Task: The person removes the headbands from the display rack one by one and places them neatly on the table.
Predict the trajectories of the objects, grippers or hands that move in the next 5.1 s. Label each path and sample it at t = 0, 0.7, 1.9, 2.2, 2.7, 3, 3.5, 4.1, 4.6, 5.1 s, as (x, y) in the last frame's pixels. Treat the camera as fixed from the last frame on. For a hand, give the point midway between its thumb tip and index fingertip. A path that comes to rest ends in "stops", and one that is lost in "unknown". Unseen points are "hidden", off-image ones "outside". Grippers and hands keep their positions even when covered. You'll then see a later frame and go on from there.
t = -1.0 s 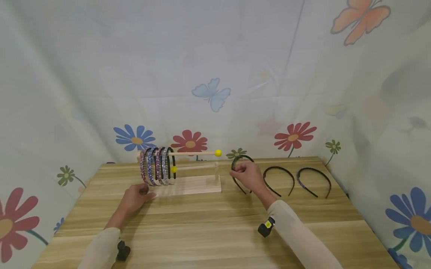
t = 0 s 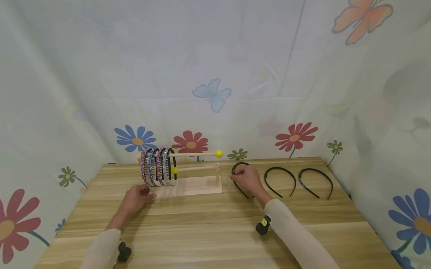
right hand: (227, 176) (225, 175) (227, 171) (228, 166) (217, 163) (203, 165) (178, 169) (165, 172) stops

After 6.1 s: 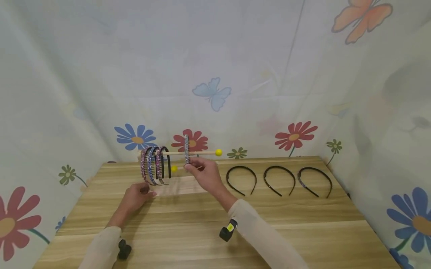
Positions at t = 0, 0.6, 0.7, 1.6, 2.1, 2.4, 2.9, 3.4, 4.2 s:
silver rhinestone headband: (187, 152) (196, 147) (198, 147) (225, 147) (249, 150) (263, 153) (286, 163) (302, 174) (331, 196)
right hand: (182, 164) (191, 159) (192, 158) (214, 157) (235, 158) (247, 160) (266, 167) (281, 177) (306, 194)

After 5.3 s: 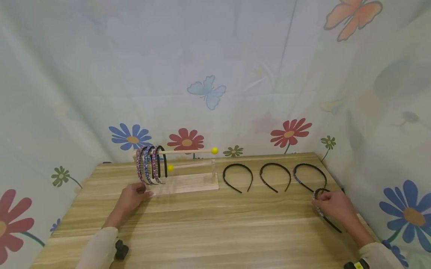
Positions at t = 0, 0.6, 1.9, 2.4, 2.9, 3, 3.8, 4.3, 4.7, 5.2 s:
right hand: (308, 199) (305, 202) (297, 184) (260, 174) (229, 167) (224, 165) (184, 163) (163, 166) (154, 169) (151, 171)

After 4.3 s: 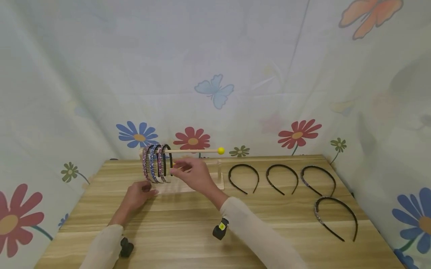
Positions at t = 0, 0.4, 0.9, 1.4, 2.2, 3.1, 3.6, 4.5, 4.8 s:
pink-purple rhinestone headband: (164, 162) (164, 162) (164, 161) (165, 161) (179, 153) (189, 145) (197, 144) (221, 139) (229, 139)
right hand: (169, 166) (160, 168) (157, 170) (158, 171) (175, 164) (183, 158) (189, 157) (211, 151) (220, 150)

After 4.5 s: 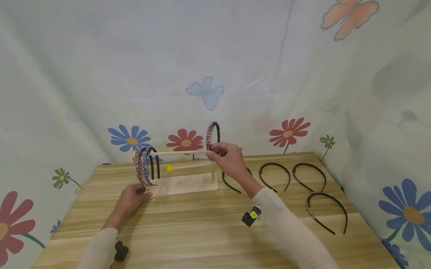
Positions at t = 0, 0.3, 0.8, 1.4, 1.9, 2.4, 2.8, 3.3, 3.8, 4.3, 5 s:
pink-purple rhinestone headband: (213, 140) (222, 139) (238, 140) (261, 152) (275, 164) (280, 178) (282, 188) (285, 196) (286, 204) (286, 208) (285, 210)
right hand: (203, 151) (213, 150) (231, 153) (250, 164) (258, 172) (262, 182) (265, 190) (267, 197) (267, 202) (264, 205) (263, 207)

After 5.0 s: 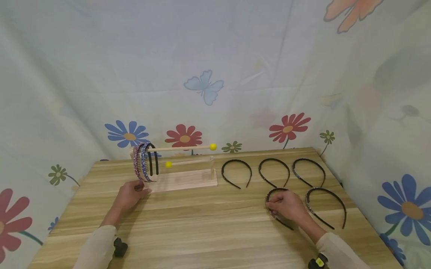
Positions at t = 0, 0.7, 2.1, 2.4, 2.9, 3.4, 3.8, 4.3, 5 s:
blue rhinestone headband: (150, 161) (150, 161) (150, 161) (150, 161) (150, 161) (148, 161) (151, 158) (163, 153) (172, 148)
right hand: (263, 203) (247, 171) (160, 164) (150, 167) (141, 168) (141, 169) (146, 167) (158, 162) (166, 158)

